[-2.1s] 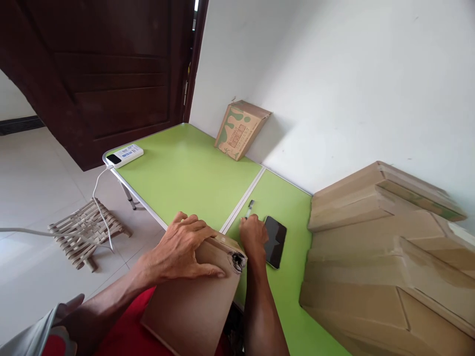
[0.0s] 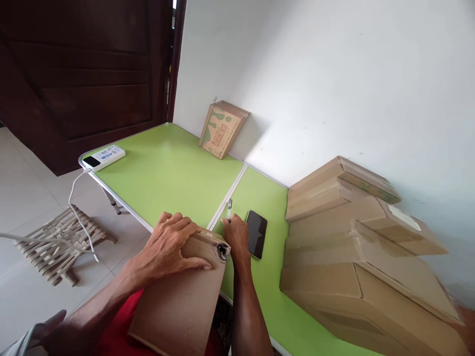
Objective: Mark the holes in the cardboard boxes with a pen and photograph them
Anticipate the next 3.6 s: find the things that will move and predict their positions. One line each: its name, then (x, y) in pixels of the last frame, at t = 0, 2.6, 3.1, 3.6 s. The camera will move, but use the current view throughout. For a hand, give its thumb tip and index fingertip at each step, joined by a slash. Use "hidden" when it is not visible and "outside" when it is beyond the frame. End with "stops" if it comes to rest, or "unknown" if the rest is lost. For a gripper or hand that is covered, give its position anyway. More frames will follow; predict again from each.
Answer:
black smartphone: (256, 233) hidden (253, 222) (246, 220)

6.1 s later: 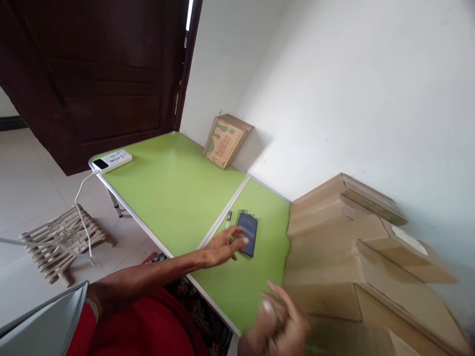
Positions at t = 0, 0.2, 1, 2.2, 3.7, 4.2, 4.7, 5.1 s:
cardboard box with green coconut print: (227, 140) (227, 140) (227, 139) (226, 246) (212, 241) (203, 215) (191, 242) (200, 284)
left hand: (250, 238)/(246, 231) (218, 176)/(215, 175) (209, 138)/(211, 140) (182, 256)/(181, 196) (182, 233)/(189, 191) (174, 190)/(157, 206) (173, 198)/(186, 192) (184, 233)/(187, 231)
right hand: (254, 271)/(259, 263) (235, 215)/(234, 215) (235, 157)/(236, 159) unknown

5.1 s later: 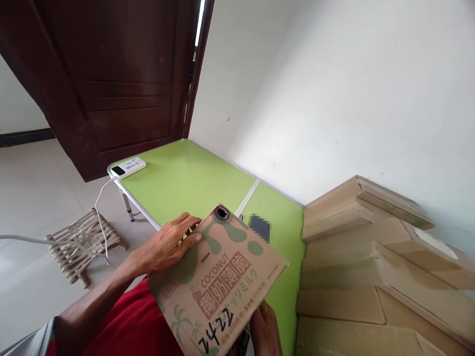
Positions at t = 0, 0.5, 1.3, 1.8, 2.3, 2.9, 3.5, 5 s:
cardboard box with green coconut print: (219, 282) (210, 296) (195, 297) (192, 293) (195, 284) (197, 291) (190, 308) (198, 288)
pen with black grip: hidden (239, 220) (239, 220) (239, 220) (239, 227) (303, 240) (242, 267) (237, 202)
left hand: (202, 233)/(203, 232) (217, 252)/(221, 228) (227, 232)/(239, 227) (213, 225)/(222, 222) (198, 227)/(205, 218) (211, 255)/(218, 213) (211, 266)/(221, 222) (197, 256)/(204, 219)
right hand: (242, 289)/(234, 298) (269, 299)/(259, 294) (228, 236)/(226, 242) (217, 228)/(216, 243) (238, 233)/(240, 244) (289, 234)/(283, 238) (233, 257)/(231, 246) (232, 204)/(240, 216)

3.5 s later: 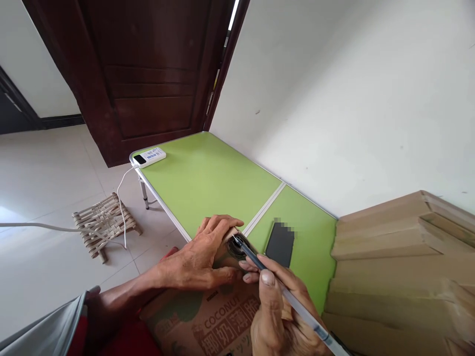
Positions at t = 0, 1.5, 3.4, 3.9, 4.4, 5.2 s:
cardboard box with green coconut print: (208, 314) (217, 294) hidden hidden (221, 300) (225, 298)
pen with black grip: (286, 295) (266, 207) (246, 214) stops
black smartphone: (280, 245) (280, 245) hidden hidden hidden (291, 239)
left hand: (232, 273)/(247, 228) (217, 260)/(226, 221) unknown
right hand: (263, 271)/(260, 258) (256, 206)/(263, 220) unknown

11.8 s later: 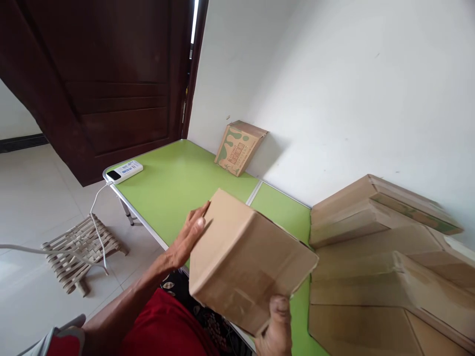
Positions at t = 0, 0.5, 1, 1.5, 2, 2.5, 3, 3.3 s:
plain brown cardboard box with a corner hole: (249, 262) (223, 247) (209, 282) (196, 305) (193, 320) (190, 323) (187, 314) (184, 318)
pen with black grip: hidden hidden (225, 224) (225, 224) (225, 224) (225, 224) (225, 219) (270, 243)
left hand: (200, 217)/(211, 208) (210, 240)/(223, 244) (163, 207)/(189, 205) (200, 253)/(206, 237) (228, 269)/(215, 255) (222, 265)/(206, 260) (223, 267)/(203, 254) (222, 279)/(203, 253)
right hand: (285, 291)/(257, 250) (234, 283)/(257, 243) (243, 272)/(250, 267) (242, 282)/(242, 290) (238, 275)/(236, 254) (228, 267)/(223, 254) (225, 228)/(226, 231) (253, 233)/(248, 240)

